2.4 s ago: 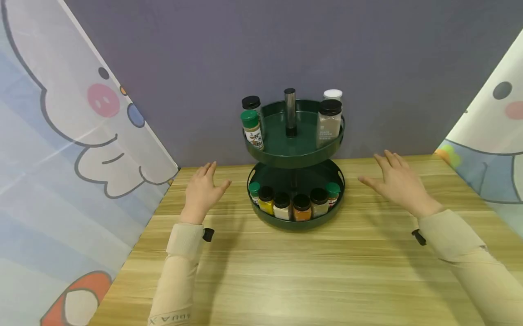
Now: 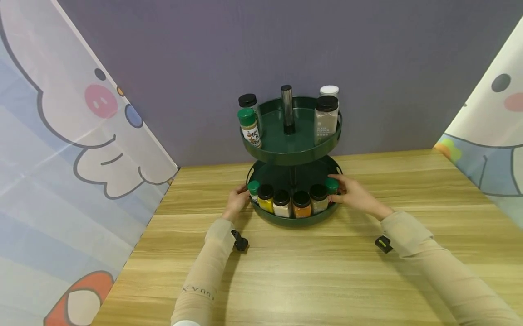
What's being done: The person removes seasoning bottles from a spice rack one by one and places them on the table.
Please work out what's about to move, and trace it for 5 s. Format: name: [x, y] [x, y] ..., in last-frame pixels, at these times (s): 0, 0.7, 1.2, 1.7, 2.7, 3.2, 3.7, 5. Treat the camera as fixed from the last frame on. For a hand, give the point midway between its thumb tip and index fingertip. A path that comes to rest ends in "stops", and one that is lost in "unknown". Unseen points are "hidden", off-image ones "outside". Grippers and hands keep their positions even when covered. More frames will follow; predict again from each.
green-capped bottle of red seasoning: [331, 189] [331, 190] [331, 189] [331, 189] [340, 173] [349, 170] [359, 169] [390, 172]
right hand: [331, 187] [330, 190] [330, 189] [331, 189] [342, 166] [350, 164] [361, 162] [392, 166]

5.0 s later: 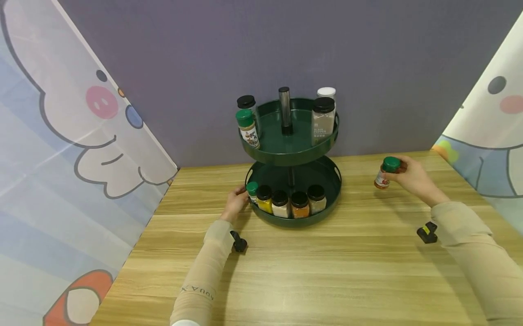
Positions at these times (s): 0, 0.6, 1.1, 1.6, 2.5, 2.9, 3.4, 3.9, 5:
green-capped bottle of red seasoning: [387, 173] [396, 177] [399, 180] stops
right hand: [389, 167] [398, 170] [402, 172] [405, 174] [406, 176] [407, 176] [406, 176] [408, 169] [379, 158]

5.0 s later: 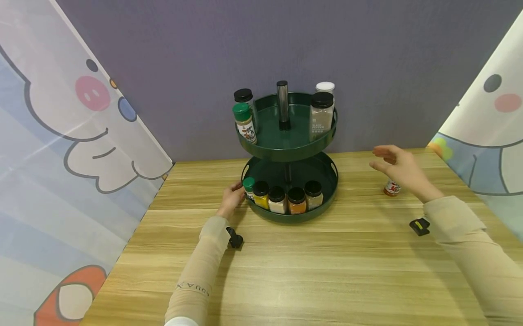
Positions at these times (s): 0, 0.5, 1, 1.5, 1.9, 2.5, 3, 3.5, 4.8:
black-lidded jar of gray-brown seasoning: [314, 195] [314, 195] [314, 195] [314, 195] [314, 195] [314, 195] [314, 195] [314, 194] [331, 176]
right hand: [377, 155] [352, 162] [334, 172] [321, 182] [317, 189] [312, 195] [309, 197] [309, 197] [330, 178]

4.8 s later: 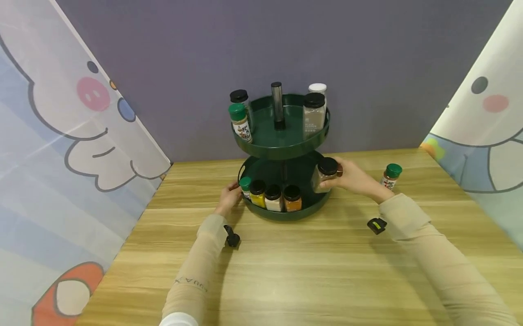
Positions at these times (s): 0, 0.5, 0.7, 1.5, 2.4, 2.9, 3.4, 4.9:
black-lidded jar of gray-brown seasoning: [324, 175] [350, 173] [358, 178] [381, 186] [397, 194] stops
right hand: [323, 176] [350, 173] [358, 179] [382, 189] [401, 192] [402, 193] [401, 191] [396, 172]

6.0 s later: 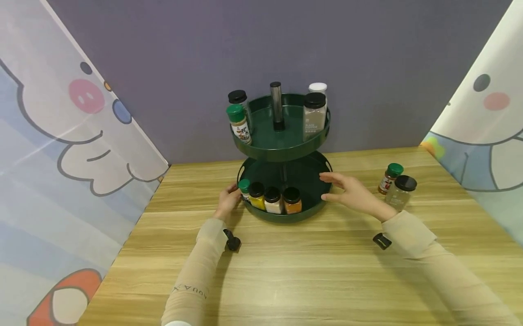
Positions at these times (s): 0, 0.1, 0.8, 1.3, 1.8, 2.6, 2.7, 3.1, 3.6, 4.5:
black-lidded jar of orange seasoning: [293, 201] [293, 201] [293, 201] [294, 200] [293, 201] [294, 200] [294, 200] [295, 198] [299, 194] [315, 180]
right hand: [322, 187] [318, 189] [293, 200] [289, 205] [289, 205] [290, 204] [290, 204] [291, 202] [294, 194] [312, 181]

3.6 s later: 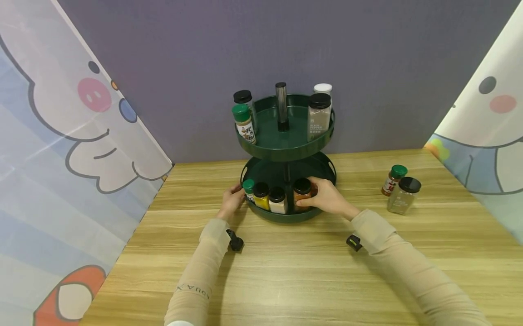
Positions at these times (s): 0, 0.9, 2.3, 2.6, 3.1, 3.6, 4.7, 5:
black-lidded jar of orange seasoning: [302, 195] [319, 181] [359, 185] [362, 187] [368, 186] [368, 184] [371, 179] [371, 179]
right hand: [298, 194] [316, 181] [358, 185] [364, 185] [372, 184] [372, 181] [378, 175] [379, 174]

